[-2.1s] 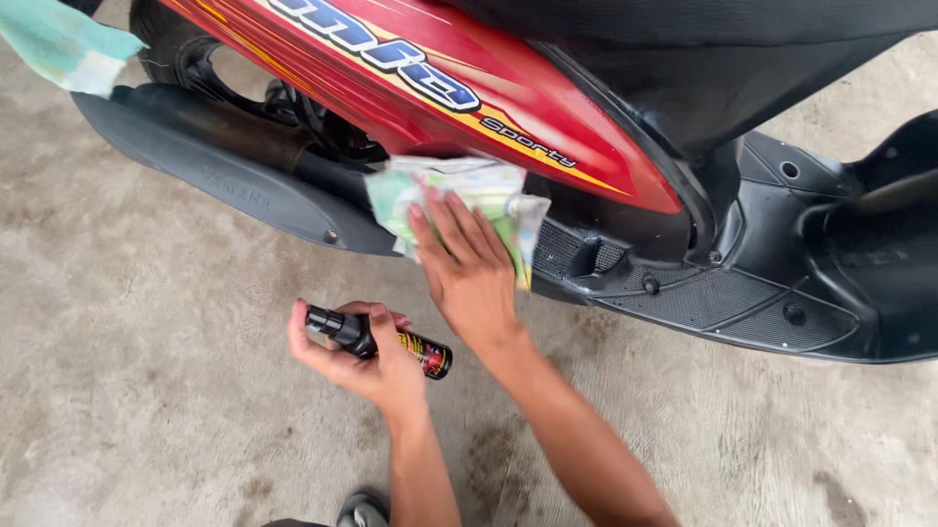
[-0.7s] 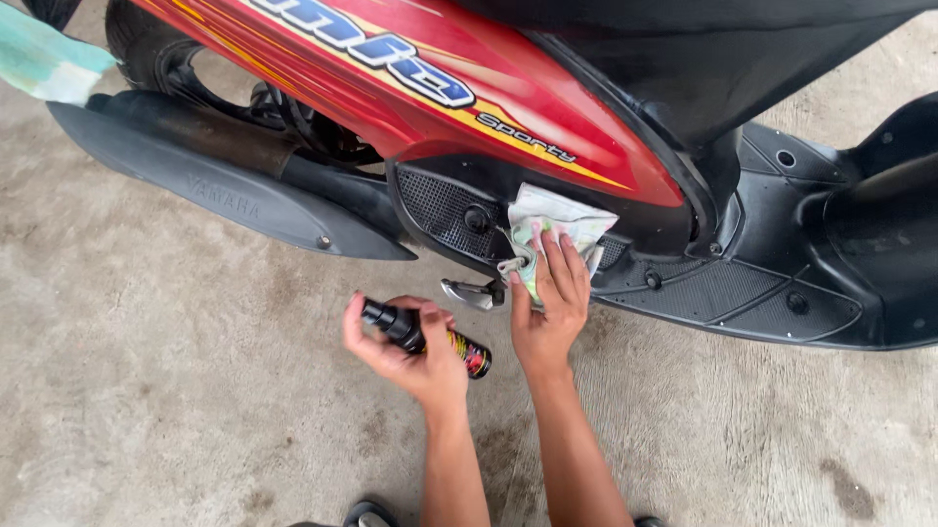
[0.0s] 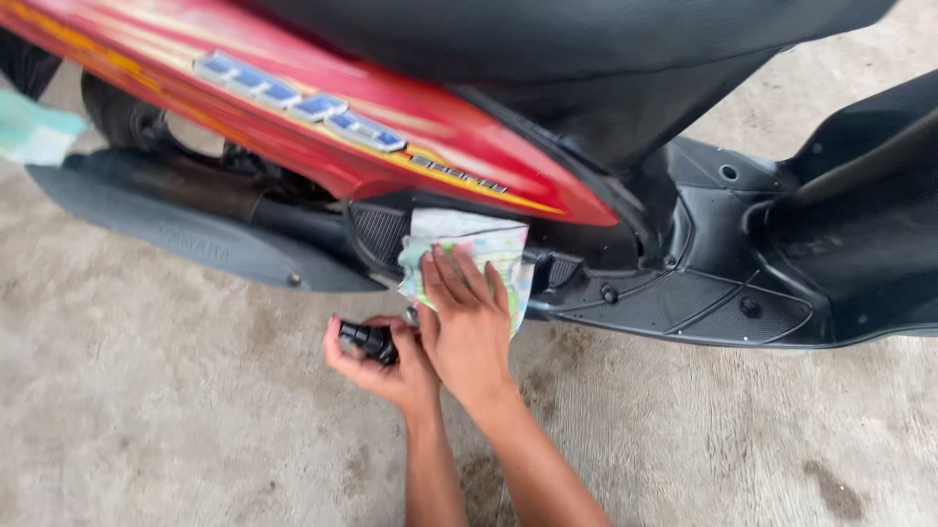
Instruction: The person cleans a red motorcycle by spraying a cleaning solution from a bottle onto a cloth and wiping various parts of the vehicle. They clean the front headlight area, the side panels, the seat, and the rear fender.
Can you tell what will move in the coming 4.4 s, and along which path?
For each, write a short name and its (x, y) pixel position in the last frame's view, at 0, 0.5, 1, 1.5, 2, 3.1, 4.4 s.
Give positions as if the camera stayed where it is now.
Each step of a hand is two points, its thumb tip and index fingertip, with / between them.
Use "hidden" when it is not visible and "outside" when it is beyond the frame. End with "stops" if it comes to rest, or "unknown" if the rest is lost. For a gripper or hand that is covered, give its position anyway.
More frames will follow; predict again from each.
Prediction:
black spray bottle with colorful label: (381, 344) (398, 348) (378, 349) (375, 348) (376, 351) (403, 346) (380, 354)
white cloth with pastel pattern: (466, 263) (464, 260) (415, 240) (525, 279) (524, 273) (513, 312) (637, 311)
left hand: (398, 322)/(336, 321) (394, 317)/(332, 314) (381, 326)/(313, 328) (363, 321)/(291, 330) (367, 325)/(294, 332) (395, 320)/(324, 322) (375, 329)/(307, 335)
right hand: (421, 304)/(429, 259) (444, 297)/(439, 273) (374, 268)/(357, 216) (479, 309)/(497, 268) (476, 293)/(493, 254) (470, 331)/(486, 312) (615, 322)/(652, 313)

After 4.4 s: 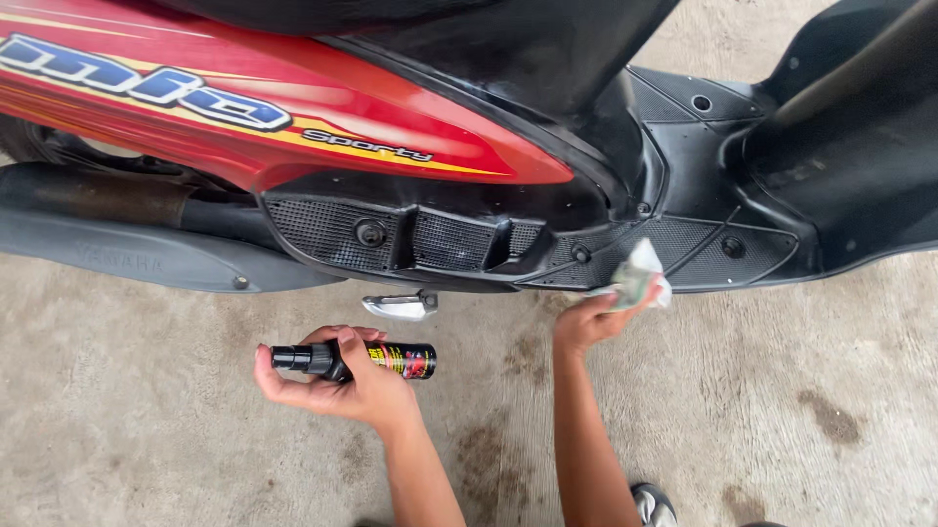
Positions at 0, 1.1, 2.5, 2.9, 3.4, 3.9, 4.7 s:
black spray bottle with colorful label: (356, 360) (293, 376) (313, 375) (319, 374) (306, 376) (320, 376) (533, 368)
white cloth with pastel pattern: (638, 278) (478, 267) (408, 242) (492, 256) (455, 252) (685, 271) (726, 315)
left hand: (347, 333)/(269, 350) (279, 345)/(197, 359) (296, 339)/(235, 345) (301, 343)/(234, 350) (290, 343)/(210, 358) (312, 344)/(224, 352) (534, 335)/(472, 317)
right hand: (614, 293)/(654, 279) (460, 312)/(423, 286) (378, 290)/(365, 259) (475, 315)/(475, 291) (435, 302)/(403, 284) (645, 307)/(664, 252) (690, 347)/(706, 297)

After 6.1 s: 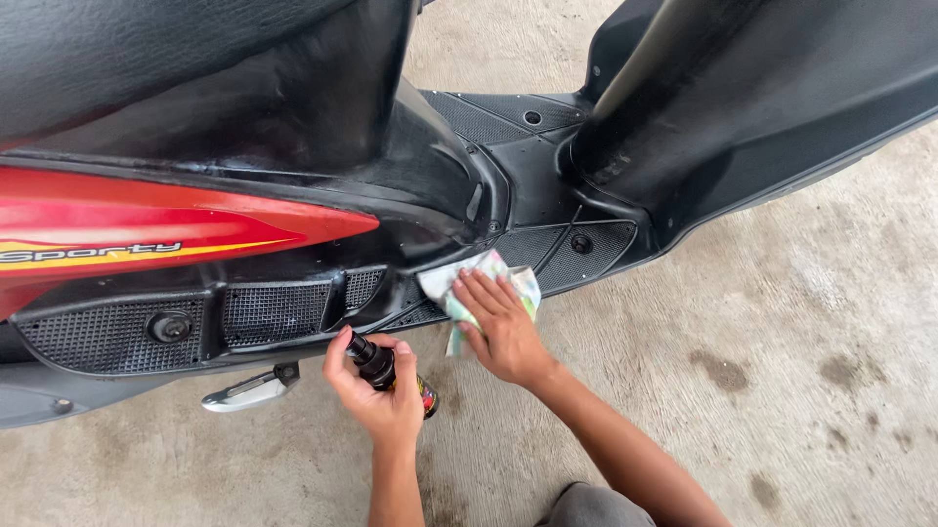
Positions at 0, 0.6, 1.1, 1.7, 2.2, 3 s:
black spray bottle with colorful label: (390, 373) (378, 375) (410, 354) (680, 208) (784, 173) (854, 106)
white cloth with pastel pattern: (479, 290) (468, 289) (589, 245) (689, 255) (796, 211) outside
left hand: (404, 346)/(348, 328) (391, 347)/(337, 330) (436, 341)/(401, 314) (694, 193)/(718, 153) (794, 162)/(817, 107) (863, 101)/(887, 45)
right hand: (472, 320)/(466, 279) (449, 313)/(448, 270) (577, 255)/(577, 233) (699, 275)/(670, 277) (813, 225)/(769, 227) outside

